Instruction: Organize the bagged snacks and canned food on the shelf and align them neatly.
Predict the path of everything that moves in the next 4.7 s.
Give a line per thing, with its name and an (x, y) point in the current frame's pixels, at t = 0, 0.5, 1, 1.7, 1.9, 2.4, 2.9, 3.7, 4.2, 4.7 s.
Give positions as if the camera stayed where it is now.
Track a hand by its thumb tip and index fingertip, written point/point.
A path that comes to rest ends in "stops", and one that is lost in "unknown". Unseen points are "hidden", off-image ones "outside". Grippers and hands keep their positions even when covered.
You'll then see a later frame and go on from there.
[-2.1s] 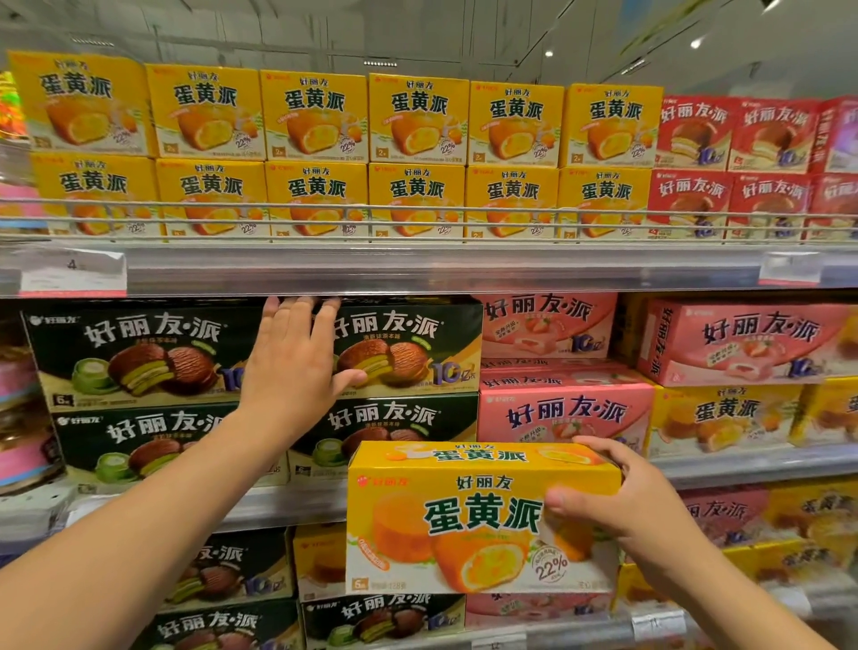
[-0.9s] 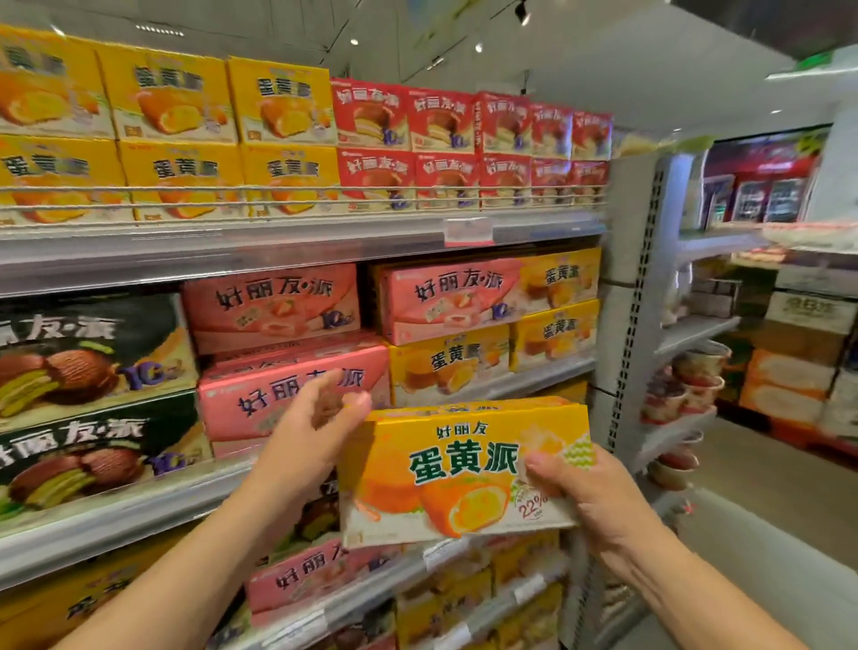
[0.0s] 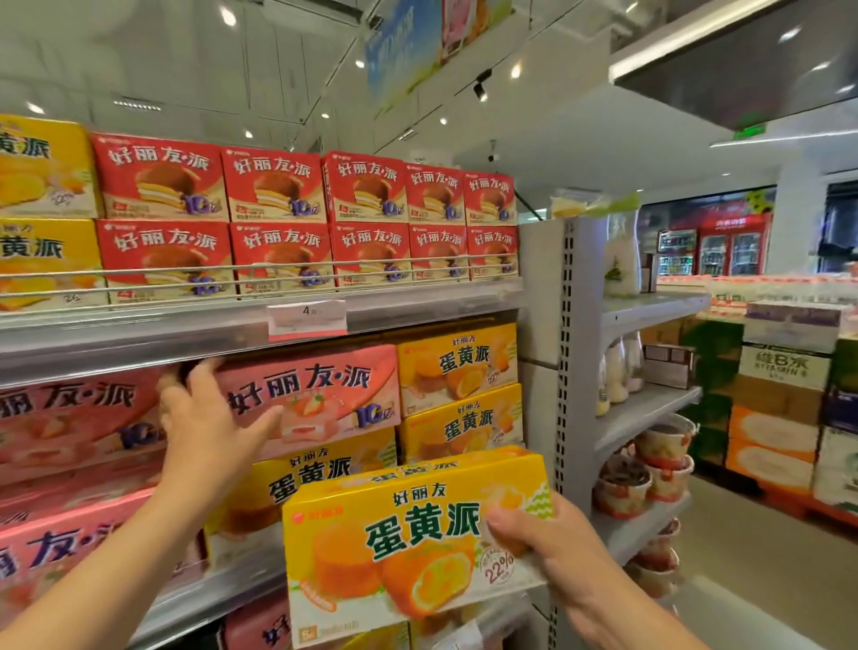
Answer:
yellow egg-yolk pie box: (420, 545) (420, 523) (369, 597) outside outside outside outside outside outside (255, 613)
pink strawberry pie box: (308, 399) (300, 401) (254, 432) (48, 461) (41, 460) (38, 463) (3, 470) (5, 469) stops
left hand: (282, 411)/(218, 366) (275, 404)/(237, 410) (204, 444)/(164, 422) outside outside (81, 484)/(38, 397) (54, 532)/(17, 414) (38, 538)/(23, 408) (33, 509)/(26, 404) (165, 648)/(196, 520)
right hand: (480, 543)/(480, 502) (483, 499)/(469, 477) (428, 575)/(414, 544) outside/(247, 629) outside/(246, 629) (265, 639)/(268, 607) outside/(278, 612) outside outside (325, 598)/(342, 556)

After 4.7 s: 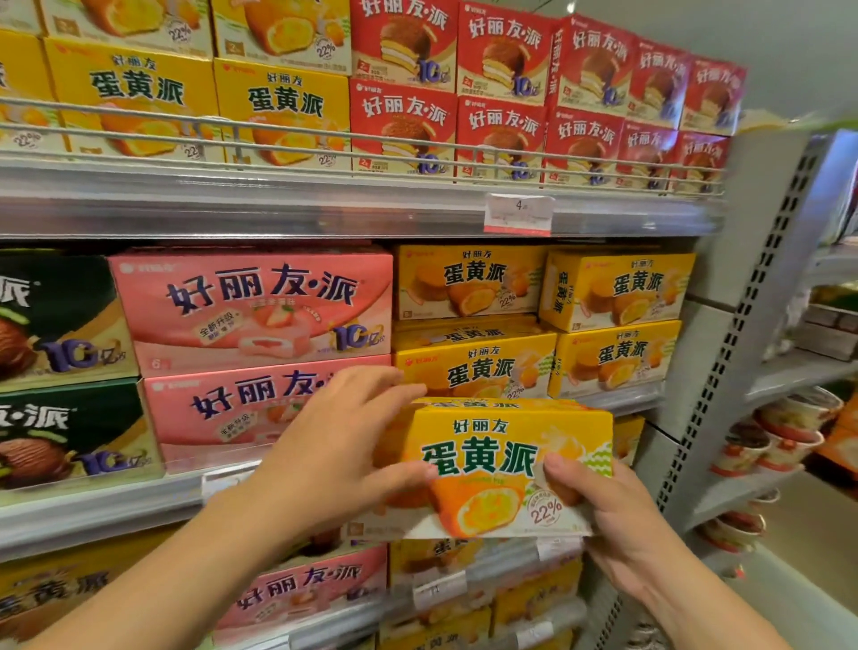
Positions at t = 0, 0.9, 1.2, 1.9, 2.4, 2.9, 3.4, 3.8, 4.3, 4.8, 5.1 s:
yellow egg-yolk pie box: (483, 469) (505, 299) (486, 301) (473, 298) (465, 297) (478, 294) (477, 295) (483, 297) (498, 298) stops
left hand: (443, 476)/(433, 383) (453, 320)/(444, 262) (449, 312)/(436, 260) (471, 365)/(475, 335) (452, 362)/(467, 356) (475, 349)/(471, 356) (469, 355)/(472, 349) (505, 354)/(511, 354) (600, 359)/(604, 328) (590, 349)/(602, 343) (585, 347)/(597, 341)
right hand: (540, 471)/(532, 442) (549, 299)/(573, 239) (527, 294)/(554, 245) (549, 350)/(556, 320) (544, 337)/(547, 332) (556, 303)/(550, 281) (539, 263)/(527, 256) (577, 274)/(566, 255) (641, 281)/(630, 246) stops

